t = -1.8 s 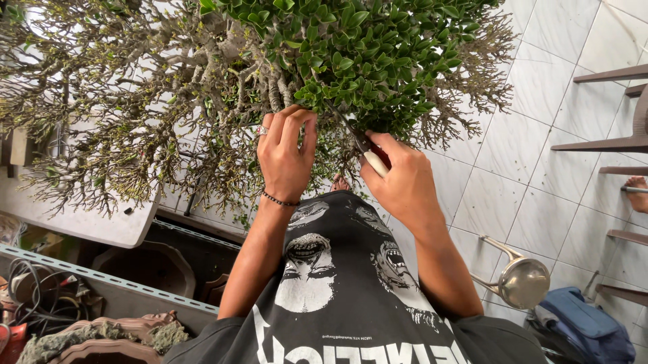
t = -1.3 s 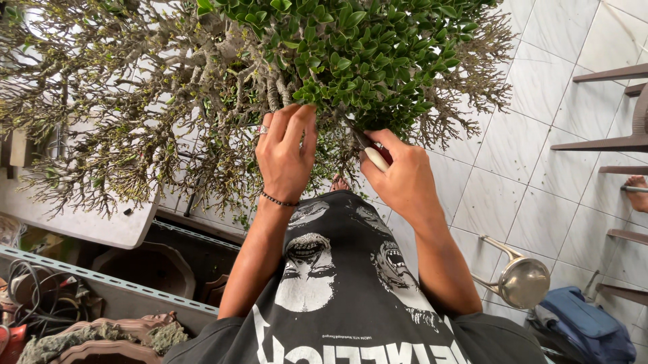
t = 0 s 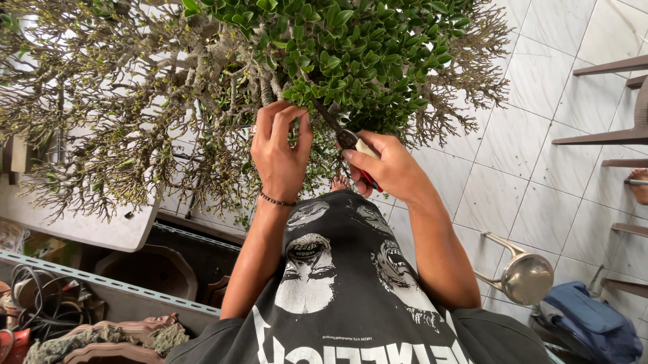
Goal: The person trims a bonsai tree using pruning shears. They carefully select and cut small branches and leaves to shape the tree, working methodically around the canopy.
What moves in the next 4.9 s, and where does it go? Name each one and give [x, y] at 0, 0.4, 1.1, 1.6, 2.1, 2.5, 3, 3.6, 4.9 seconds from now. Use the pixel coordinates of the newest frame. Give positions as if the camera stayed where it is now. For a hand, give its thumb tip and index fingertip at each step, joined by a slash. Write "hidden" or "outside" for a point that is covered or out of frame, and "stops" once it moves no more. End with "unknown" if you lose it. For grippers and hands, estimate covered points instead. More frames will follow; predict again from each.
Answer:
pruning shears with red and white handles: [350, 143] [347, 139] [362, 148] [350, 139] [356, 137] [359, 134] [360, 157] [352, 153] [345, 154]
right hand: [347, 156]/[342, 159] [341, 153]/[337, 157] [354, 155]/[354, 141] [346, 151]/[343, 136] [361, 145]/[361, 117] [362, 142]/[359, 121] [360, 172]/[351, 168] [349, 166]/[346, 169] [342, 165]/[336, 168]

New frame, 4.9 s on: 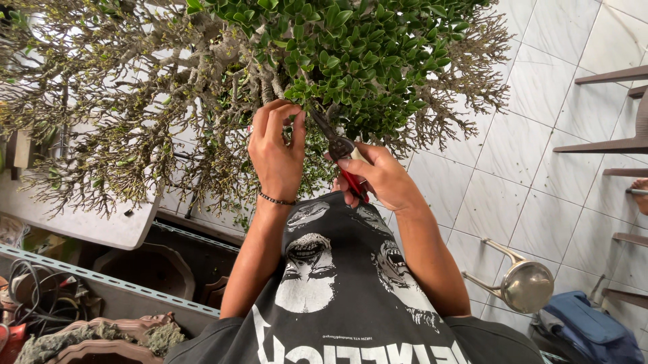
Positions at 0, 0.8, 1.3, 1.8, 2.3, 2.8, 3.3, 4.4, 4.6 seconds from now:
left hand: [298, 112]/[298, 110] [300, 112]/[299, 110] [301, 112]/[301, 109] [302, 114]/[303, 112] [301, 117]/[286, 95] [304, 108]/[290, 93] [294, 114]/[289, 102] [300, 108]/[297, 100] [296, 109]/[294, 100]
right hand: [339, 163]/[333, 166] [343, 154]/[341, 162] [336, 164]/[335, 164] [337, 163]/[334, 163] [338, 166]/[334, 163] [337, 159]/[334, 154] [325, 161]/[327, 156] [336, 166]/[335, 153] [336, 166]/[333, 150]

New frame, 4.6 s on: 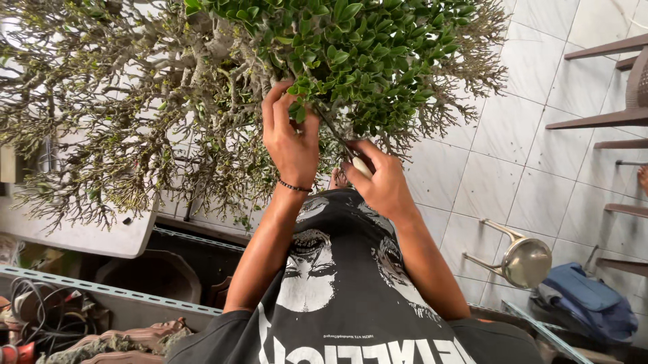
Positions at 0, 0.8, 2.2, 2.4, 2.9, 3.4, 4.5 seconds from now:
pruning shears with red and white handles: [351, 155] [358, 149] [339, 149] [344, 152] [339, 152] [351, 157] [340, 156]
right hand: [347, 162]/[342, 145] [350, 161]/[348, 151] [336, 158]/[333, 164] [340, 160]/[335, 164] [339, 158]/[337, 167] [347, 167]/[344, 154] [334, 167]/[331, 149]

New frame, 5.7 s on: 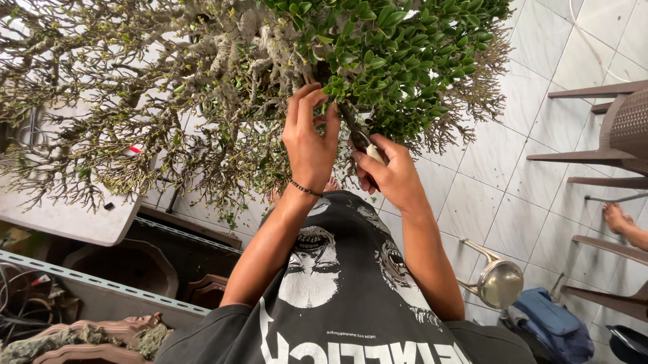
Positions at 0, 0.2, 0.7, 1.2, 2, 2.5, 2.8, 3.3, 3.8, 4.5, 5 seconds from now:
pruning shears with red and white handles: [363, 143] [363, 142] [363, 147] [355, 144] [372, 154] [368, 145] [369, 145] [369, 145] [373, 147] [372, 146] [366, 142]
left hand: [329, 105]/[324, 93] [328, 106]/[324, 94] [326, 107]/[325, 97] [327, 107]/[328, 102] [343, 100]/[338, 89] [330, 101]/[333, 94] [327, 102]/[334, 94] [329, 104]/[335, 96] [338, 97]/[340, 90] [331, 100]/[337, 93] [331, 100]/[336, 94]
right hand: [356, 156]/[355, 155] [357, 156]/[356, 155] [356, 161]/[355, 160] [347, 157]/[346, 159] [367, 166]/[362, 167] [373, 152]/[361, 155] [376, 153]/[354, 156] [377, 154]/[363, 161] [377, 159]/[359, 164] [375, 157]/[356, 159] [366, 150]/[355, 158]

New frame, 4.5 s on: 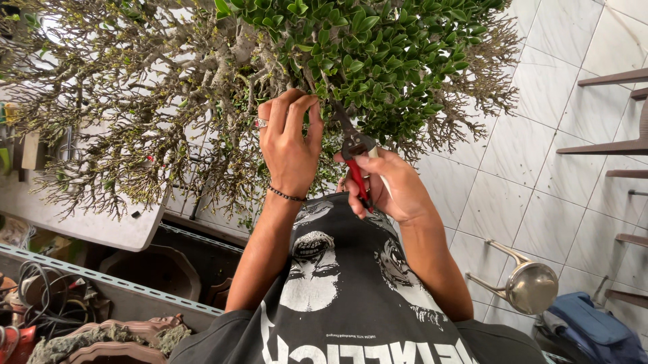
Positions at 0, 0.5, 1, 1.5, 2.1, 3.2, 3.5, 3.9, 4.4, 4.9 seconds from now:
pruning shears with red and white handles: [356, 148] [349, 145] [349, 145] [347, 139] [348, 135] [348, 158] [346, 158] [340, 154] [363, 162] [371, 158]
left hand: [313, 105]/[317, 98] [313, 105]/[317, 99] [313, 106]/[318, 101] [315, 107]/[319, 105] [314, 108]/[317, 105] [306, 104]/[310, 96] [298, 109]/[303, 101] [299, 111]/[306, 105] [300, 115]/[310, 103] [326, 101]/[326, 91]
right hand: [359, 158]/[342, 162] [348, 152]/[340, 160] [349, 151]/[340, 159] [344, 147]/[335, 151] [360, 140]/[334, 149] [343, 170]/[341, 169] [340, 171]/[335, 170] [334, 162]/[326, 161] [359, 175]/[352, 174] [366, 164]/[367, 149]

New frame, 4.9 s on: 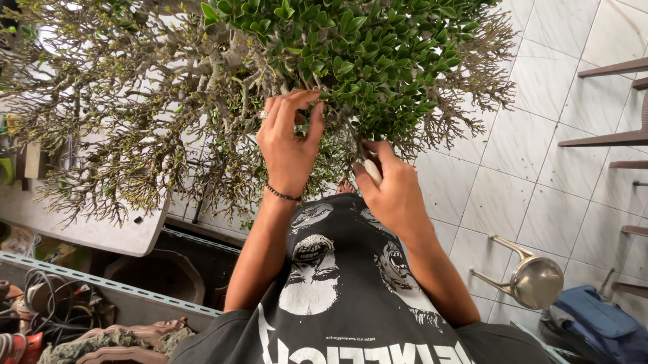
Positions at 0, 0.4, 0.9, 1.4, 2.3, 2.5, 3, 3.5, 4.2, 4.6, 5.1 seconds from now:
pruning shears with red and white handles: [364, 158] [361, 150] [359, 154] [354, 150] [375, 153] [373, 152] stops
left hand: [318, 103]/[318, 93] [330, 102]/[321, 89] [321, 99]/[321, 86] [319, 99]/[319, 90] [335, 104]/[340, 96] [334, 103]/[337, 96] [333, 102]/[338, 95] [331, 103]/[337, 97] [329, 102]/[338, 96] [330, 103]/[339, 98] [342, 101]/[337, 83]
right hand: [360, 164]/[361, 149] [358, 158]/[357, 145] [352, 167]/[350, 167] [350, 163]/[345, 164] [373, 165]/[361, 160] [374, 166]/[359, 159] [375, 162]/[358, 158] [369, 168]/[362, 164] [367, 161]/[366, 156] stops

